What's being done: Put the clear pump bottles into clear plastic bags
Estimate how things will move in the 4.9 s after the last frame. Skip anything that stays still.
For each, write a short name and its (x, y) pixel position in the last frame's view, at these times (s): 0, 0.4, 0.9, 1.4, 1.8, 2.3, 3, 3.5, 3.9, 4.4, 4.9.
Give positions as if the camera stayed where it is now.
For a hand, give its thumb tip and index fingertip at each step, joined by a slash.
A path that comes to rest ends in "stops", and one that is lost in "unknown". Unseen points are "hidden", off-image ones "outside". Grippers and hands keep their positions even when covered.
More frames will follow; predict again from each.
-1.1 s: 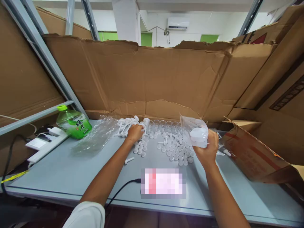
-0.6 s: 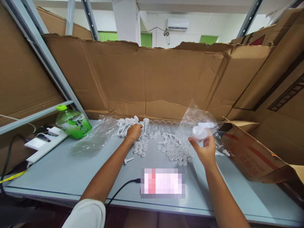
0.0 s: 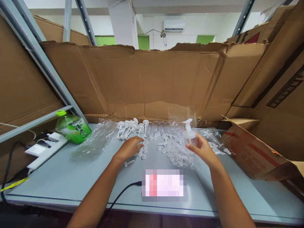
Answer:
clear plastic bag with pump bottle: (189, 139) (193, 136) (189, 140) (180, 156) (174, 158) (177, 154) (181, 145) (192, 136) (189, 137) (187, 138) (183, 153)
small translucent white caps: (142, 154) (142, 154) (145, 157) (144, 140) (155, 156) (157, 155) hidden hidden hidden hidden hidden
left hand: (143, 144)/(145, 142) (142, 157)/(146, 149) (146, 156)/(148, 158) (143, 140)/(144, 138) (155, 155)/(158, 153) (156, 153)/(161, 152) (159, 131)/(165, 128) (157, 150)/(161, 144) (166, 153)/(169, 146) (166, 151)/(165, 150) (150, 128)/(150, 129)
right hand: (186, 144)/(187, 131) (192, 139)/(195, 130) (188, 145)/(188, 134) (182, 162)/(176, 152) (181, 165)/(173, 152) (183, 161)/(177, 148) (187, 153)/(184, 137) (194, 141)/(196, 129) (189, 141)/(192, 129) (186, 142)/(188, 131) (182, 152)/(180, 142)

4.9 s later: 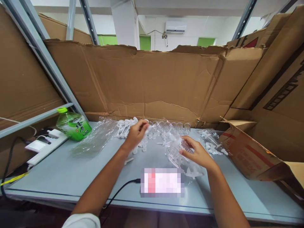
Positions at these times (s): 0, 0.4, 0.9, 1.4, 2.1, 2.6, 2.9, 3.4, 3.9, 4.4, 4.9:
clear plastic bag with pump bottle: (181, 152) (175, 154) (175, 155) (177, 153) (188, 137) (179, 143) (177, 153) (174, 152) (176, 145) (166, 145) (165, 137)
left hand: (150, 126)/(150, 128) (155, 138)/(151, 140) (163, 138)/(161, 137) (157, 136)/(159, 141) (167, 155)/(172, 153) (155, 137)/(155, 135) (140, 126)/(138, 124) (146, 136)/(154, 140) (156, 143)/(162, 134) (154, 129)/(160, 122) (160, 124)/(164, 115)
right hand: (180, 151)/(179, 141) (179, 159)/(174, 148) (178, 162)/(172, 148) (180, 158)/(176, 143) (188, 143)/(191, 130) (182, 144)/(183, 133) (178, 155)/(174, 143) (177, 156)/(173, 143) (179, 149)/(177, 133) (175, 150)/(182, 137) (170, 157)/(168, 143)

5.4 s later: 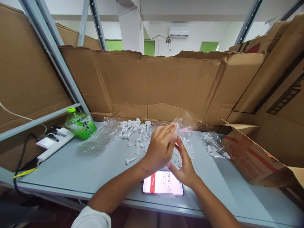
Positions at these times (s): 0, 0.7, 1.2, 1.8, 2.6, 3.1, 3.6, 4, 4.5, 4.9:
clear plastic bag with pump bottle: (177, 141) (176, 147) (172, 155) (169, 160) (166, 161) (162, 160) (162, 161) (159, 162) (162, 159) (162, 159)
left hand: (175, 139)/(179, 126) (176, 144)/(172, 129) (170, 146)/(169, 140) (167, 147)/(169, 141) (168, 151)/(168, 140) (162, 146)/(166, 140) (166, 144)/(168, 141) (162, 141)/(161, 141) (162, 137)/(166, 138) (162, 136)/(164, 135)
right hand: (167, 163)/(178, 139) (178, 151)/(181, 136) (176, 148)/(177, 144) (173, 150)/(175, 146) (171, 150)/(176, 152) (176, 145)/(176, 144) (170, 147)/(170, 147) (174, 147)/(175, 146) (179, 141)/(177, 139) (175, 144)/(173, 136)

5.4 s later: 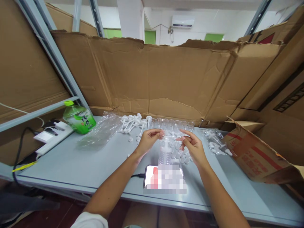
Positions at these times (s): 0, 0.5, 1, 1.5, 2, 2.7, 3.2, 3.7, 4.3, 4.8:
clear plastic bag with pump bottle: (166, 154) (167, 155) (164, 155) (156, 163) (163, 150) (171, 151) (171, 157) (167, 161) (166, 163) (167, 159)
left hand: (163, 133)/(164, 132) (163, 138)/(165, 134) (160, 131)/(159, 129) (161, 128)/(162, 129) (152, 123)/(161, 127) (166, 140)/(165, 138) (165, 152)/(164, 147) (165, 142)/(164, 139) (169, 142)/(165, 139) (160, 136)/(162, 135)
right hand: (183, 137)/(181, 131) (185, 137)/(181, 133) (184, 143)/(177, 136) (166, 163)/(159, 146) (171, 147)/(167, 148) (181, 139)/(178, 135) (176, 139)/(177, 140) (172, 145)/(172, 142) (173, 142)/(169, 140) (179, 140)/(175, 135)

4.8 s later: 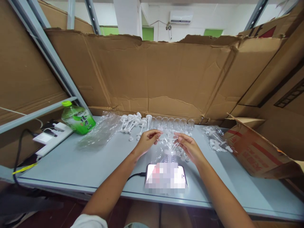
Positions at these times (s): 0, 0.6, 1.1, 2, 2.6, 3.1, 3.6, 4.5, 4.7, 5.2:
clear plastic bag with pump bottle: (168, 157) (169, 158) (168, 158) (168, 155) (169, 155) (168, 154) (168, 150) stops
left hand: (161, 134)/(163, 134) (157, 137)/(161, 138) (163, 139)/(159, 136) (164, 143)/(165, 135) (163, 140)/(162, 136) (162, 137)/(161, 134) (163, 141)/(163, 131) (162, 138)/(160, 139) (163, 138)/(161, 139) (162, 137)/(159, 137)
right hand: (179, 138)/(176, 133) (181, 139)/(179, 138) (179, 141)/(176, 140) (179, 140)/(178, 141) (181, 139)/(182, 142) (179, 140)/(180, 143) (179, 139)/(181, 142) (179, 140)/(179, 141) stops

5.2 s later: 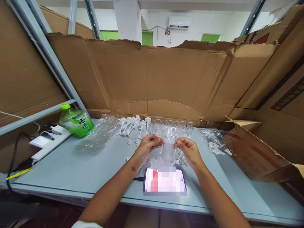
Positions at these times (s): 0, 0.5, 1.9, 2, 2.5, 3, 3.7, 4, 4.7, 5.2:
clear plastic bag with pump bottle: (167, 152) (168, 151) (170, 157) (170, 157) (169, 156) (168, 155) (168, 153) stops
left hand: (160, 140)/(157, 141) (160, 140)/(159, 140) (163, 144)/(161, 145) (163, 144)/(162, 146) (162, 142)/(162, 142) (164, 143)/(162, 144) (163, 142)/(161, 142) (161, 139)/(156, 139) (162, 140)/(162, 142) (162, 140)/(163, 141)
right hand: (178, 142)/(177, 143) (180, 140)/(177, 141) (183, 145)/(183, 146) (183, 146)/(183, 146) (182, 145)/(182, 146) (180, 144)/(181, 146) (177, 144)/(179, 146) (177, 143)/(179, 144) stops

